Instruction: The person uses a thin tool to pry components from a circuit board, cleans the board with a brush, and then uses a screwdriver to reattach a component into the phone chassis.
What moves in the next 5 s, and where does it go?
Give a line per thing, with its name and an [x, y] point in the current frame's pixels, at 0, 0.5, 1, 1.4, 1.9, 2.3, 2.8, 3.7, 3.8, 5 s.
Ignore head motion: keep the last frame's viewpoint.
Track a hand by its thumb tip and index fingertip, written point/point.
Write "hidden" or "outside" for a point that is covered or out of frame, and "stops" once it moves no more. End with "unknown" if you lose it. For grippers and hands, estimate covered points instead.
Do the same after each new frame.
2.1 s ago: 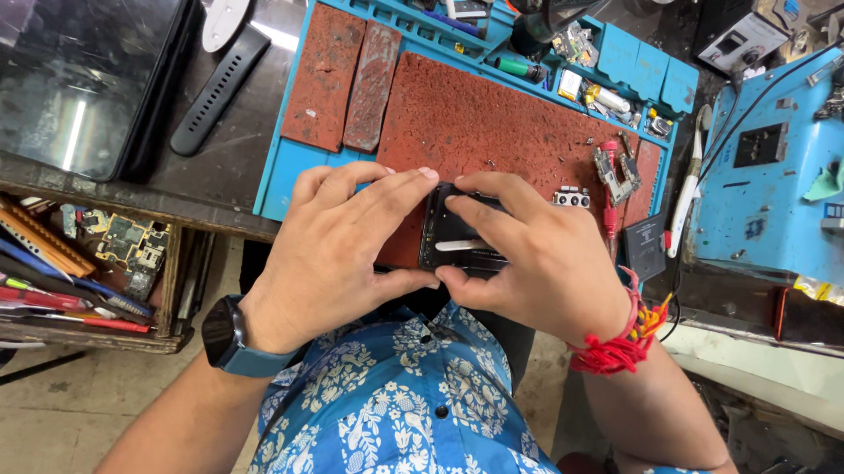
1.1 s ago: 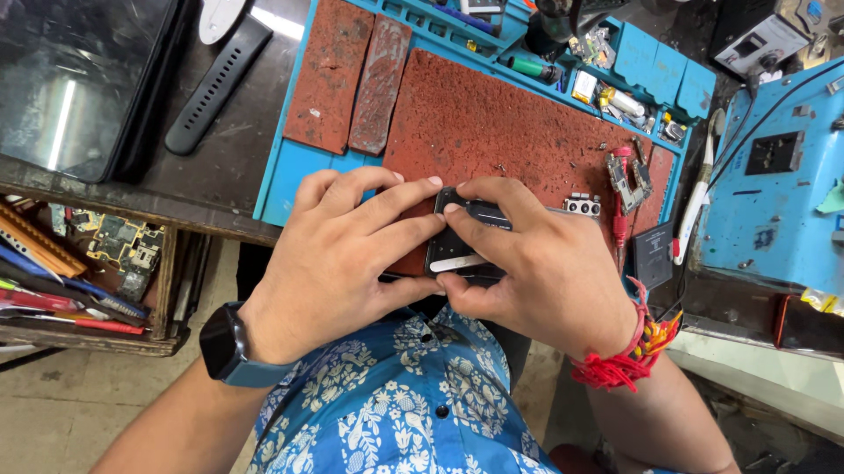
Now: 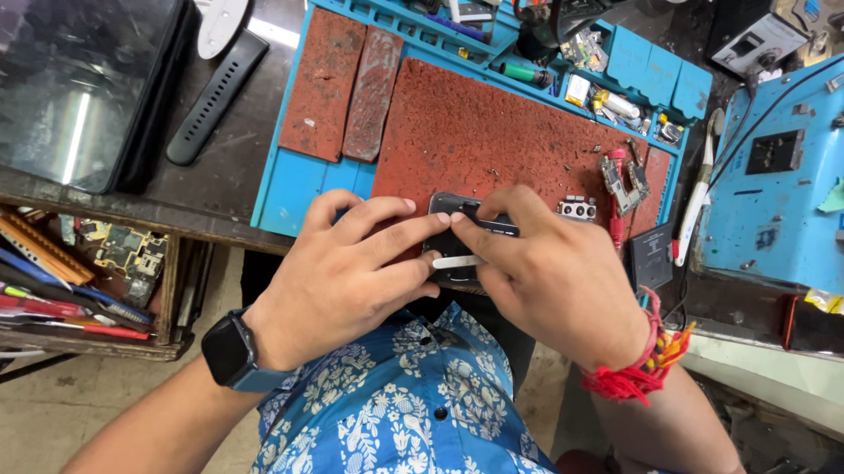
metal tweezers: [470, 261] [513, 237] [552, 152] [516, 121] stops
red precision screwdriver: [617, 211] [617, 211] [617, 211] [617, 211] [626, 203] [634, 220] [560, 160] [503, 176] [500, 186] [491, 188]
small phone circuit board: [625, 179] [625, 179] [625, 179] [625, 179] [623, 179] [617, 182] [618, 173] [621, 149] [621, 149] hidden
left hand: [427, 294]/[424, 268] [443, 291]/[455, 244] [444, 299]/[456, 249] [441, 297]/[455, 246] [443, 292]/[456, 246] [443, 290]/[456, 244] [427, 279]/[454, 243] [424, 281]/[454, 242] [425, 280]/[452, 242] [420, 286]/[454, 244]
right hand: [486, 264]/[455, 220] [516, 242]/[489, 198] [553, 165]/[550, 128] [670, 200]/[687, 176] [622, 228]/[645, 177] [655, 249]/[651, 187] [557, 176]/[545, 153] [493, 188]/[487, 168] [486, 201]/[476, 177] [470, 201]/[481, 186]

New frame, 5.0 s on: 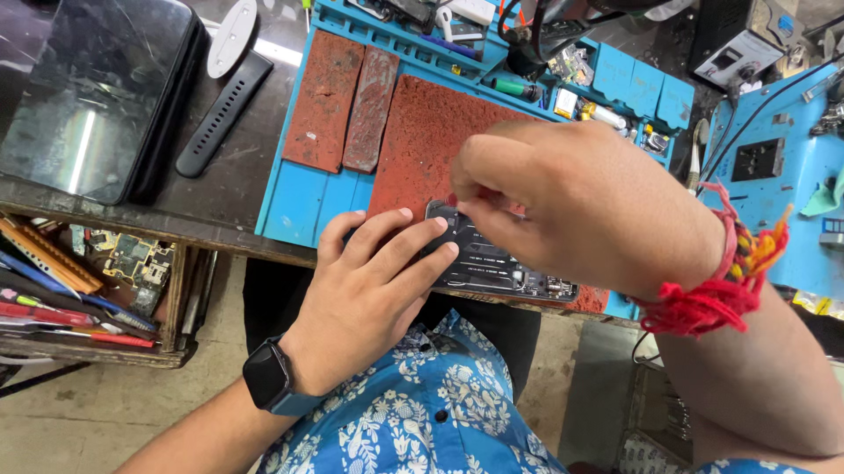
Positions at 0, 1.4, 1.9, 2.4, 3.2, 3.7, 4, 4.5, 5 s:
red precision screwdriver: [485, 195] hidden [493, 195] [517, 198] [496, 208] [495, 206] stops
right hand: [467, 208]/[477, 194] [448, 204]/[464, 174] [476, 217]/[479, 192] [502, 219]/[512, 199] [478, 224]/[509, 206] [480, 226]/[505, 205] [469, 208]/[511, 189] [470, 208]/[510, 189] [479, 226]/[487, 196]

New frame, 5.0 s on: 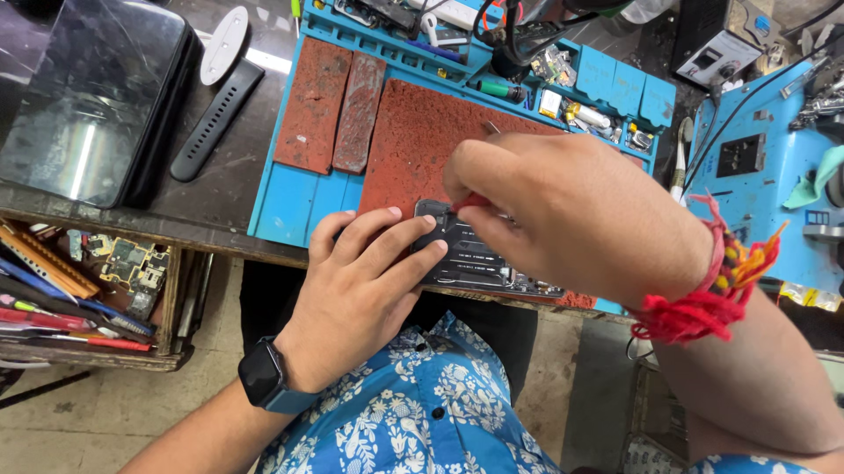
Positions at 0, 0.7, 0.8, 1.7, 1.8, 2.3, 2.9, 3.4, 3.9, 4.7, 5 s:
red precision screwdriver: [475, 200] [475, 202] [482, 195] [503, 210] [504, 210] [479, 223] [465, 226] [469, 216] [463, 221] [474, 215] [478, 214]
right hand: [465, 223]/[472, 193] [465, 215]/[467, 192] [468, 213]/[473, 179] [485, 232]/[491, 213] [486, 232]/[492, 210] [483, 240]/[487, 224] [481, 239]/[483, 229] [461, 233]/[460, 199] [461, 244]/[464, 213] [455, 241]/[479, 219] [459, 229]/[489, 208]

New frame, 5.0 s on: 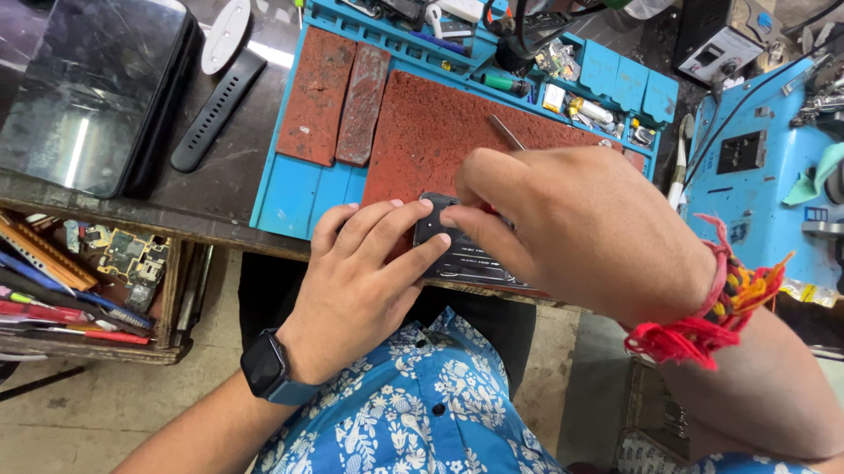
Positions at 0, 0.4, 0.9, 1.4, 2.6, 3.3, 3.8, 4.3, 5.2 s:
red precision screwdriver: [484, 208] [462, 222] [454, 220] hidden [471, 205] hidden hidden [452, 232] hidden
left hand: [419, 280]/[446, 241] [415, 282]/[444, 241] [415, 283]/[444, 243] [416, 282]/[445, 244] [416, 275]/[441, 244] [410, 274]/[420, 252] stops
right hand: [465, 223]/[495, 202] [464, 245]/[454, 219] [465, 241]/[467, 224] [455, 235]/[470, 215] [449, 222]/[478, 198] [438, 228]/[469, 210] [450, 233]/[443, 207] [465, 245]/[467, 224] [473, 286]/[458, 273]

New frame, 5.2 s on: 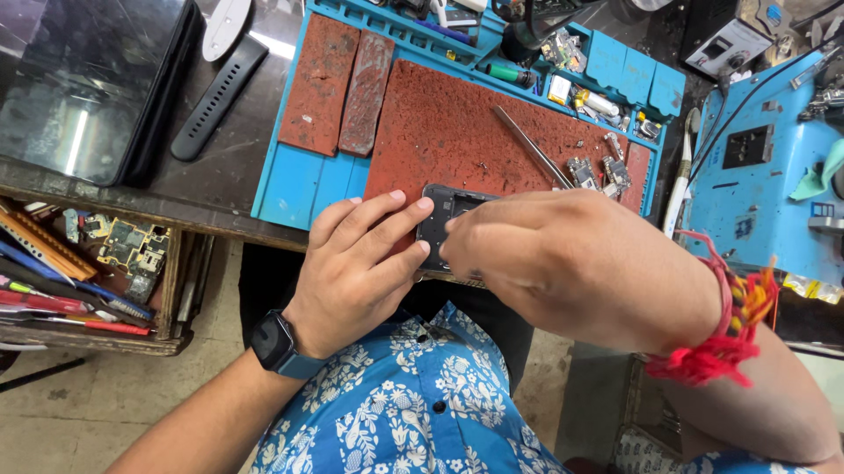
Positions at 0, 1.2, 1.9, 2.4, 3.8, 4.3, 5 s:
red precision screwdriver: hidden hidden hidden hidden [572, 160] [554, 168] [554, 191]
left hand: [412, 263]/[422, 247] [406, 267]/[420, 260] [409, 265]/[421, 260] [409, 267]/[421, 260] [417, 264]/[415, 261] [421, 274]/[416, 260] [437, 238]/[426, 206]
right hand: [480, 279]/[466, 266] [454, 260]/[474, 228] [463, 253]/[487, 227] [456, 262]/[467, 231] [554, 163]/[595, 132] [537, 165]/[577, 142] [535, 192]/[583, 160]

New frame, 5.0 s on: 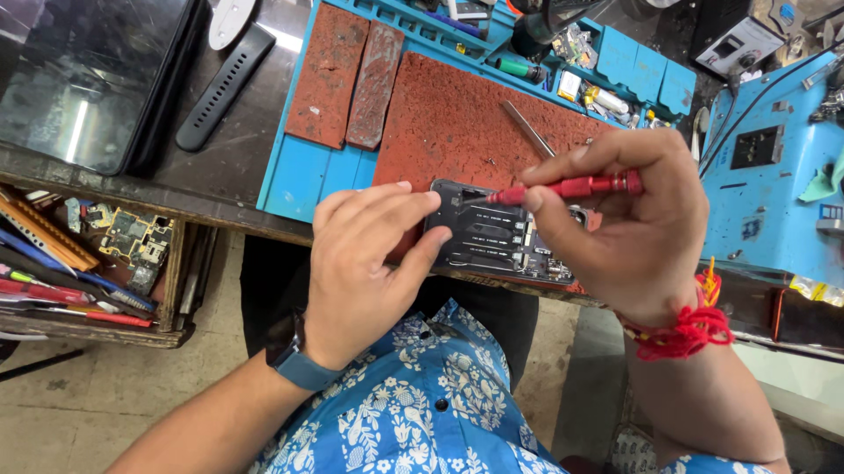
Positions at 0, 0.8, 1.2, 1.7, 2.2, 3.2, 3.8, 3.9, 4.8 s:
red precision screwdriver: [561, 190] [543, 220] [537, 221] [536, 221] [531, 222] [519, 253] [496, 258] [502, 254] [495, 257]
left hand: [442, 235]/[431, 203] [446, 235]/[440, 222] [447, 237]/[438, 225] [445, 236]/[438, 226] [447, 241]/[442, 221] [440, 275]/[439, 253] [440, 275]/[439, 253] [439, 274]/[438, 252] [439, 271]/[429, 238]
right hand: [542, 190]/[591, 159] [515, 221]/[561, 196] [512, 222]/[557, 200] [509, 221]/[546, 197] [507, 221]/[539, 198] [495, 260]/[524, 233] [496, 282]/[502, 260] [490, 278]/[501, 251] [482, 281]/[486, 244]

